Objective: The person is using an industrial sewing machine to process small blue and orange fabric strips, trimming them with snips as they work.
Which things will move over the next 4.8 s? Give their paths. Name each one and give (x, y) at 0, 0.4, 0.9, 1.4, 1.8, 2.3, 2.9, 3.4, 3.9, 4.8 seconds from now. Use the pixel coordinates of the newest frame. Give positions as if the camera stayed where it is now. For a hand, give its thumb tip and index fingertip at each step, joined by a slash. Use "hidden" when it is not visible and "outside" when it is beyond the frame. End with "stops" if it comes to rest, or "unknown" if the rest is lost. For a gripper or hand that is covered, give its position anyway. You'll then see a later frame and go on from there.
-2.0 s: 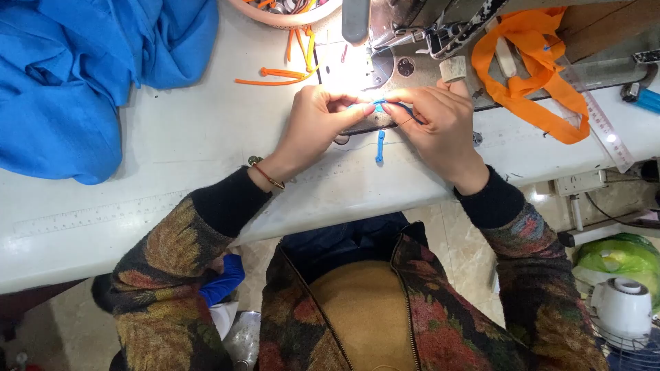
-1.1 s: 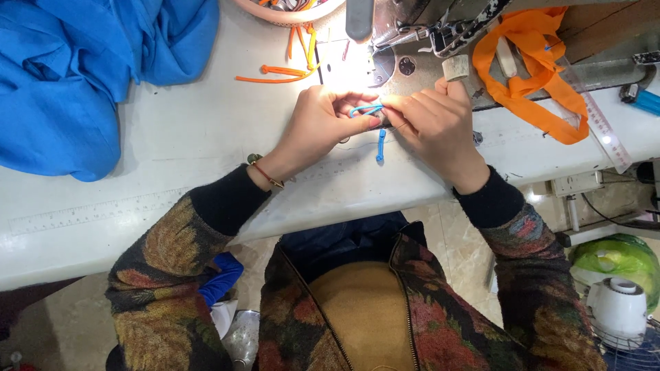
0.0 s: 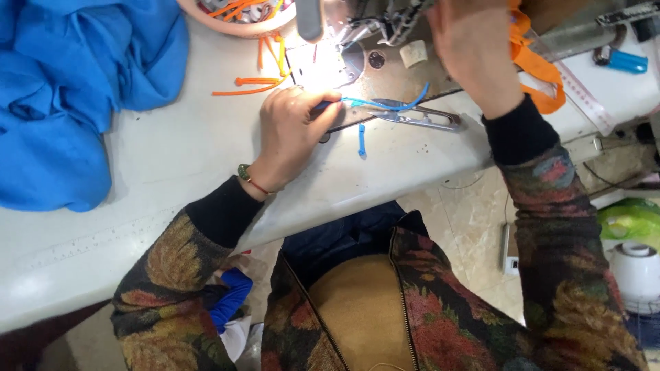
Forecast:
blue knotted fabric loop: (328, 103) (328, 104) (323, 106) (326, 113) (330, 117) (332, 119) (335, 126) (334, 128) (334, 129) (334, 119)
long blue fabric cord offcut: (400, 107) (399, 107) (398, 108) (396, 109) (392, 108) (394, 111) (396, 106) (391, 100) (384, 89) (381, 84)
metal thread snips: (416, 114) (407, 111) (476, 104) (369, 150) (362, 139) (364, 140) (369, 148) (369, 149) (368, 150) (387, 150)
left hand: (338, 105)/(338, 103) (334, 105)/(334, 102) (331, 106)/(328, 106) (339, 107)/(337, 104) (342, 115)/(340, 110) (346, 115)/(342, 109) (350, 120)/(347, 119) (348, 120)/(346, 120) (346, 120)/(345, 121) (342, 120)/(341, 119)
right hand: (435, 4)/(456, 16) (405, 116)/(416, 96) (505, 110)/(495, 102) (380, 135)/(347, 159) (368, 121)/(344, 143) (367, 121)/(347, 143) (365, 129)/(357, 152) (369, 129)/(354, 152) (365, 131)/(357, 152) (381, 128)/(366, 142)

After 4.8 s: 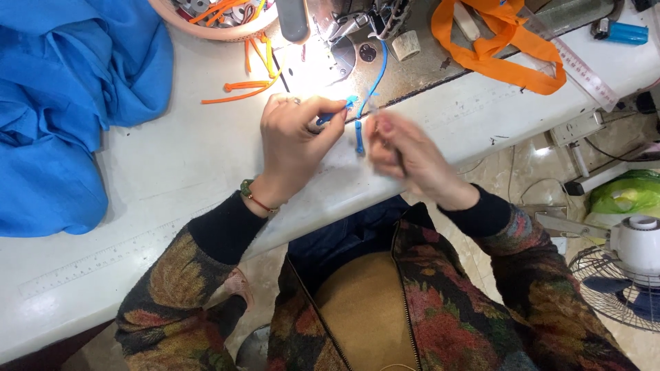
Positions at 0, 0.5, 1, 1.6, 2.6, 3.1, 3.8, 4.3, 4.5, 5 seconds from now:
blue knotted fabric loop: (334, 112) (348, 107) (353, 110) (354, 114) (352, 118) (357, 117) (361, 120) (362, 118) (363, 113) (361, 107)
metal thread snips: (390, 140) (384, 112) (378, 112) (372, 113) stops
blue lighter: (622, 32) (622, 32) (622, 32) (622, 32) (622, 32) (622, 32) (622, 32) (622, 32) (622, 27) (616, 62)
left hand: (342, 113)/(341, 112) (348, 114)/(349, 109) (350, 116)/(352, 110) (349, 112)/(360, 105) (357, 123)/(363, 108) (356, 120)/(363, 107) (358, 123)/(364, 119) (360, 124)/(365, 124) (362, 118)/(367, 120) (357, 113)/(363, 112)
right hand: (382, 119)/(368, 134) (366, 121)/(367, 97) (359, 112)/(356, 102) (361, 111)/(358, 110) (365, 115)/(363, 114) (366, 116)/(363, 117) (365, 121)/(363, 115) (553, 45)/(536, 50) (609, 48)/(628, 13) (640, 62)/(617, 49)

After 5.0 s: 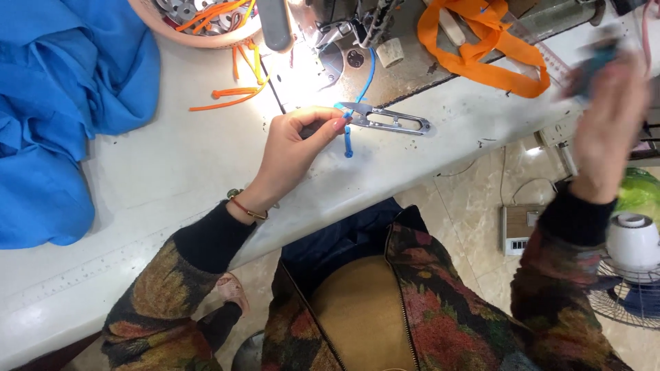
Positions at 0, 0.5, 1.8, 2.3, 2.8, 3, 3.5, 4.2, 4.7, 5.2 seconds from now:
blue knotted fabric loop: (345, 115) (336, 109) (334, 106) (332, 106) (334, 107) (330, 105) stops
blue lighter: (592, 70) (372, 98) (347, 95) (345, 99) (344, 98) (339, 96) (344, 98) (344, 99) (343, 94) (361, 100)
left hand: (342, 122)/(348, 120) (334, 118)/(342, 114) (332, 113)/(341, 110) (331, 113)/(340, 110) (333, 115)/(342, 111) (326, 110)/(332, 118) (321, 110)/(321, 105) (325, 107)/(323, 103) (325, 108)/(323, 103) (328, 110)/(340, 108)
right hand: (615, 70)/(593, 57) (382, 101)/(360, 92) (354, 84)/(371, 104) (355, 85)/(372, 103) (356, 84)/(370, 104) (348, 89)/(360, 103) (355, 86)/(369, 103) (354, 84)/(367, 109) (352, 79)/(356, 107) (332, 100)/(342, 105)

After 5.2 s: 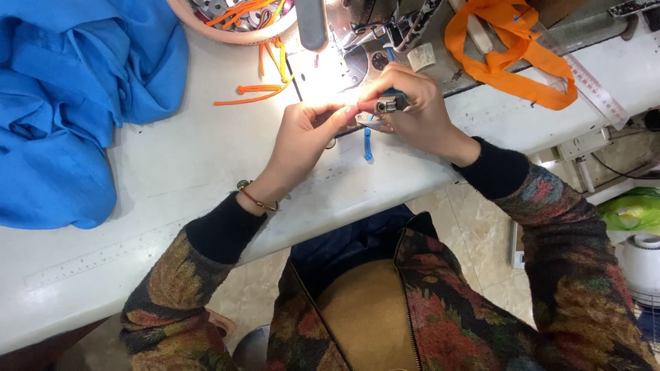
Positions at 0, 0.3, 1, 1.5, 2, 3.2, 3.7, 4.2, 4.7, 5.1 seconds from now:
blue knotted fabric loop: (354, 106) (351, 100) (349, 100) (352, 107) (353, 100) (348, 105) (346, 108) (348, 96) (358, 106) (338, 87)
metal thread snips: (384, 124) (384, 124) (384, 124) (384, 124) (384, 124) (384, 124) (384, 124) (384, 124) (384, 124) (406, 119)
blue lighter: (393, 102) (391, 80) (394, 88) (391, 106) (392, 100) (396, 102) (393, 109) (454, 65) (468, 62) (468, 62)
left hand: (354, 111)/(365, 109) (348, 104)/(354, 108) (347, 107)/(350, 96) (351, 111)/(353, 105) (349, 106)/(355, 109) (357, 119)/(351, 99) (355, 112)/(353, 102) (344, 105)/(353, 102) (353, 114)/(363, 112) (335, 97)/(327, 92)
right hand: (359, 100)/(368, 106) (368, 98)/(370, 76) (365, 102)/(367, 84) (359, 100)/(366, 103) (361, 102)/(364, 85) (363, 102)/(369, 97) (361, 104)/(365, 101) (433, 73)/(453, 46) (421, 94)/(422, 75) (393, 138)/(396, 109)

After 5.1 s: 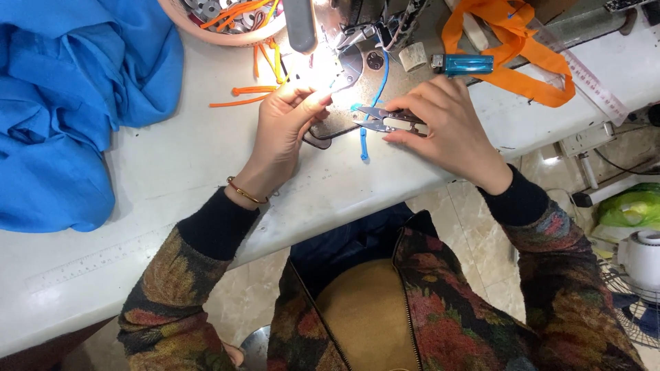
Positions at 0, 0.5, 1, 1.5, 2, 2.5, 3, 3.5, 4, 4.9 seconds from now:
blue knotted fabric loop: (330, 90) (304, 104) (310, 76) (309, 75) (247, 46) (268, 66) (307, 113) (312, 120) (311, 118) (302, 101)
metal thread snips: (396, 122) (384, 130) (425, 92) (454, 89) (457, 95) (464, 96) stops
left hand: (327, 99)/(319, 94) (304, 110)/(299, 107) (309, 84)/(304, 86) (307, 86)/(303, 86) (249, 56)/(247, 51) (269, 74)/(265, 66) (318, 117)/(317, 113) (321, 123)/(321, 119) (320, 121)/(319, 118) (312, 105)/(308, 101)
right hand: (386, 139)/(389, 111) (381, 137)/(376, 114) (419, 104)/(431, 87) (456, 69)/(454, 88) (452, 90)/(450, 88) (430, 26)/(430, 31) (432, 17)/(448, 26) (421, 38)/(426, 34) (433, 18)/(446, 43) (379, 131)/(377, 123)

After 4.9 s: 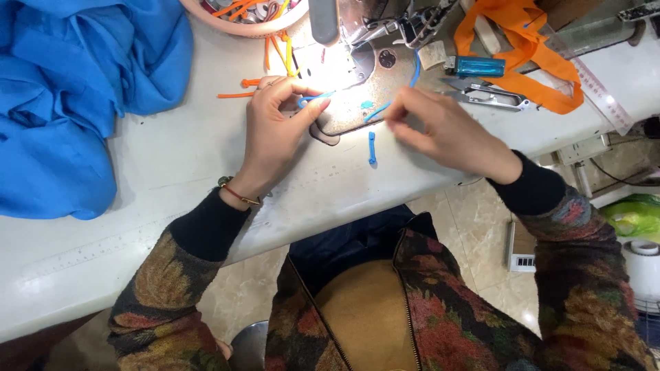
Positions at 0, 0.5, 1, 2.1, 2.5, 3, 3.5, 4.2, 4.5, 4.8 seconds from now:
hand sewing needle: hidden (345, 109) hidden (335, 95) (334, 97) (335, 96) (338, 96) stops
left hand: (325, 101)/(321, 96) (331, 108)/(327, 104) (331, 105)/(324, 107) (318, 96)/(318, 92) (318, 92)/(313, 98) stops
right hand: (391, 130)/(390, 123) (359, 114)/(351, 114) (343, 97)/(346, 87) (342, 99)/(348, 96) (343, 103)/(342, 99) (342, 103)/(343, 100) (345, 103)/(331, 83) (342, 98)/(335, 82) stops

